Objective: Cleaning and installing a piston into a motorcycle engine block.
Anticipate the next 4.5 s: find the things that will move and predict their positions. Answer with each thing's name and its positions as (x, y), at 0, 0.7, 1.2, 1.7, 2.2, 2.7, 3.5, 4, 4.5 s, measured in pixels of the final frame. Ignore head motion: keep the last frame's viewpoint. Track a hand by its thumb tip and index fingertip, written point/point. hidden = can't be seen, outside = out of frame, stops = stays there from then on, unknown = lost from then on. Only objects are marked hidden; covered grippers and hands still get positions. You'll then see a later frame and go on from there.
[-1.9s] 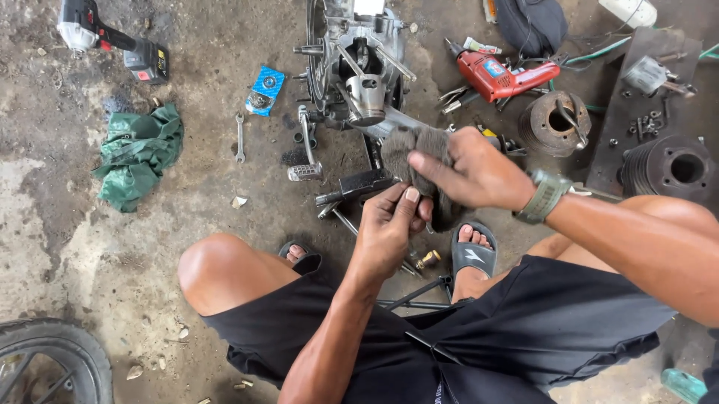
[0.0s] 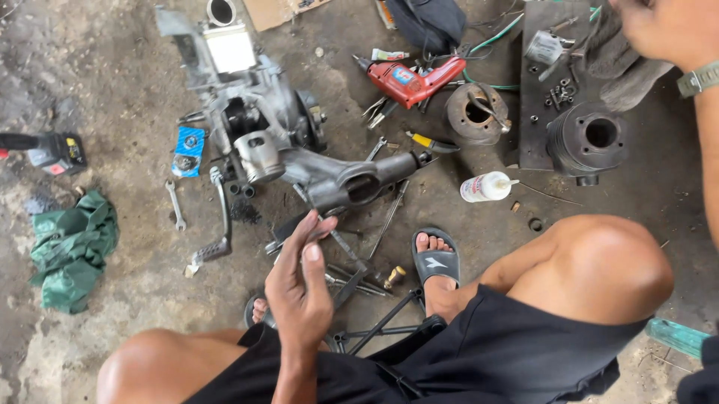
dirty grey-brown rag: (620, 62) (598, 96) (600, 94) (547, 88) (462, 118) (503, 124) (556, 59) (535, 96) (535, 96)
left hand: (312, 247)/(313, 215) (334, 219)/(330, 198) (348, 217)/(340, 194) (422, 155)/(435, 147) (485, 143)/(486, 126) (465, 121)/(508, 144) (424, 117)/(460, 115) (407, 175)/(419, 170) (270, 232)/(370, 198)
right hand: outside/(639, 7) (580, 70)/(604, 83) (604, 46)/(617, 52) (574, 53)/(562, 63) (495, 159)/(486, 120) (558, 76)/(519, 109) (570, 52)/(575, 44) (558, 49)/(560, 41) (489, 217)/(448, 156)

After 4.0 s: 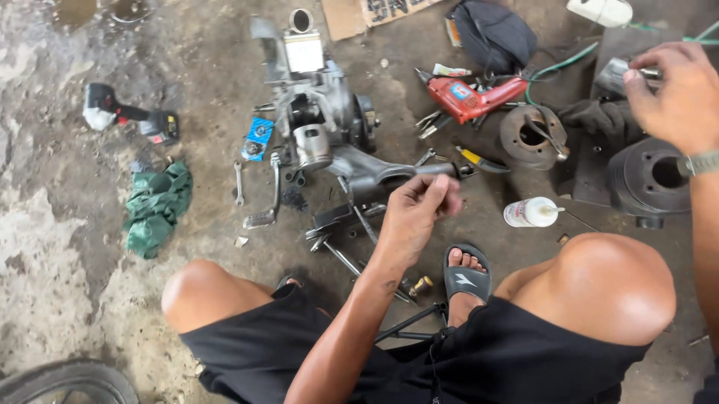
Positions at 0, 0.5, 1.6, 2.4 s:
left hand: (443, 180)/(456, 178) (309, 207)/(400, 192) (261, 199)/(306, 191) (211, 135)/(225, 130)
right hand: (632, 77)/(636, 69) (483, 206)/(463, 154) (380, 190)/(373, 169) (396, 186)/(425, 134)

